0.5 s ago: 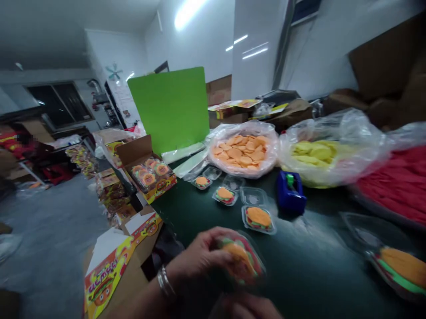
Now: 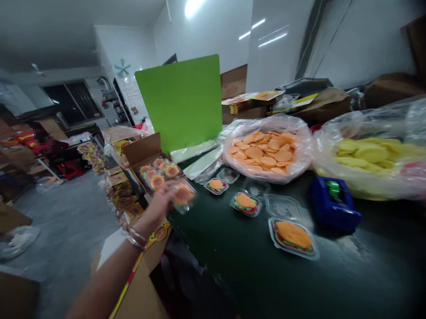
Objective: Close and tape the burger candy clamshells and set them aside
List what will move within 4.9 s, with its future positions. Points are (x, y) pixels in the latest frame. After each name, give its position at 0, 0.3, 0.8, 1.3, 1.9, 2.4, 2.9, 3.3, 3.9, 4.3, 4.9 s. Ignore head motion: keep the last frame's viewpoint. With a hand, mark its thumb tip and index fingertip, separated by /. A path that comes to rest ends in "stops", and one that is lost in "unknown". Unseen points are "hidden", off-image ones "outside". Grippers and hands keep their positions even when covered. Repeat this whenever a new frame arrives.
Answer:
burger candy in clear clamshell: (182, 195) (190, 209) (196, 208) stops
burger candy in clear clamshell: (293, 237) (293, 237) (293, 237) (297, 242) outside outside outside outside outside outside outside
left hand: (177, 188)/(176, 183) (190, 200)/(190, 201) (203, 201)/(200, 192) (305, 225)/(299, 233) (304, 307)/(304, 296) (332, 273)/(337, 256) outside outside outside/(324, 303) outside/(319, 302) (339, 314)/(313, 299)

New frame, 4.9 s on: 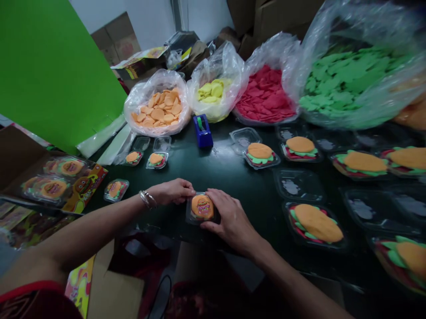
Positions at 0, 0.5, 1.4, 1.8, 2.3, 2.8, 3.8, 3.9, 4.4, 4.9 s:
burger candy in clear clamshell: (202, 207) (201, 206) (202, 209) (205, 216) (204, 221) (201, 215) (208, 214) (208, 214) (210, 211) (211, 195)
left hand: (200, 194)/(192, 196) (193, 214)/(188, 217) (208, 219)/(210, 198) (208, 225)/(207, 200) (204, 233)/(209, 208) (202, 228)/(203, 203) (207, 223)/(205, 190) (203, 205)/(207, 195) (207, 194)/(203, 199) (216, 191)/(210, 179)
right hand: (205, 223)/(204, 194) (204, 223)/(204, 195) (202, 225)/(203, 195) (214, 212)/(215, 190) (214, 205)/(222, 215) (210, 206)/(218, 216) (217, 198)/(222, 206) (218, 198)/(222, 206) (217, 194)/(221, 200) (228, 198)/(231, 211)

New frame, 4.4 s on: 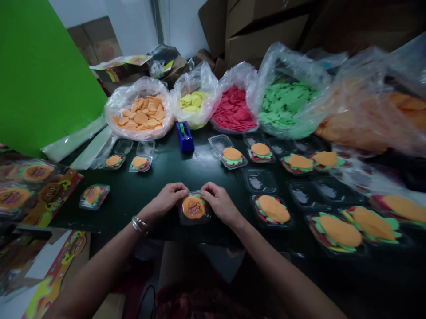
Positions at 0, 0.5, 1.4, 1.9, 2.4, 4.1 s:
burger candy in clear clamshell: (194, 208) (195, 192) (204, 190) (191, 208) (200, 206) (170, 200)
left hand: (191, 193)/(188, 198) (199, 188)/(194, 178) (201, 186)/(194, 177) (192, 205)/(188, 193) (187, 193)/(183, 198) (164, 197)/(168, 186)
right hand: (200, 192)/(203, 197) (209, 194)/(212, 205) (198, 208)/(198, 222) (203, 205)/(208, 220) (215, 212)/(217, 226) (186, 127)/(187, 127)

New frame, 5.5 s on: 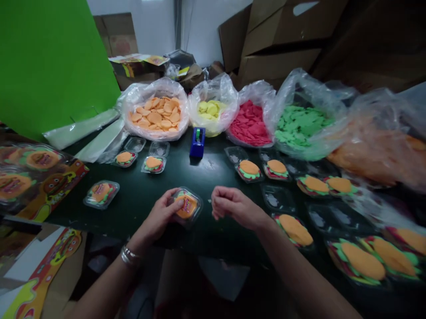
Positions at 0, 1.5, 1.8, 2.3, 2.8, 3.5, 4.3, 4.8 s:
burger candy in clear clamshell: (186, 206) (219, 225) (224, 229) (206, 234) (123, 200) stops
burger candy in clear clamshell: (154, 164) (154, 164) (154, 164) (154, 164) (154, 164) (190, 199) (207, 214) (205, 214)
left hand: (186, 200)/(183, 190) (215, 213)/(210, 202) (221, 218)/(212, 200) (222, 246)/(215, 210) (119, 191)/(117, 185) (179, 193)/(182, 183) (205, 205)/(202, 206) (199, 207)/(200, 209)
right hand: (208, 196)/(214, 201) (233, 238)/(233, 239) (232, 232)/(235, 231) (201, 261)/(189, 254) (176, 234)/(170, 231) (200, 203)/(194, 188) (217, 220)/(216, 212) (211, 211)/(207, 204)

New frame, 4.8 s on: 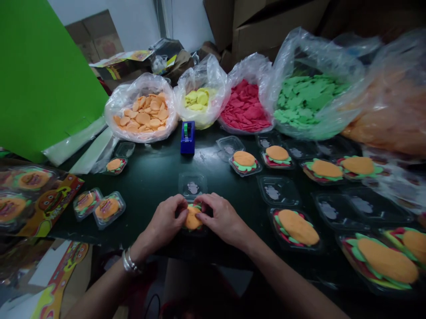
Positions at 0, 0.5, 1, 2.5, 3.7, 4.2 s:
left hand: (186, 210)/(187, 213) (189, 181)/(191, 169) (188, 177)/(193, 175) (180, 179)/(187, 177) (189, 233)/(198, 227) (187, 228)/(198, 225)
right hand: (200, 213)/(194, 206) (189, 236)/(185, 219) (182, 232)/(176, 221) (201, 236)/(203, 212) (194, 234)/(199, 203) (196, 235)/(187, 205)

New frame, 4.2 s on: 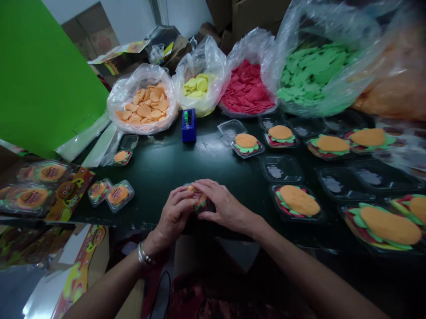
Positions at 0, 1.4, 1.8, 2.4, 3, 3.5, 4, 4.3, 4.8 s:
left hand: (191, 206)/(200, 203) (192, 207)/(185, 191) (189, 213)/(189, 195) (192, 213)/(192, 192) (193, 213)/(192, 190) (190, 186)/(186, 192) (195, 192)/(196, 187) (198, 214)/(198, 191) (195, 217)/(205, 190)
right hand: (200, 213)/(190, 186) (199, 218)/(192, 185) (201, 217)/(193, 188) (203, 218)/(194, 188) (205, 218)/(195, 188) (201, 219)/(195, 190) (202, 222)/(195, 192) (201, 221)/(196, 191) (204, 224)/(196, 189)

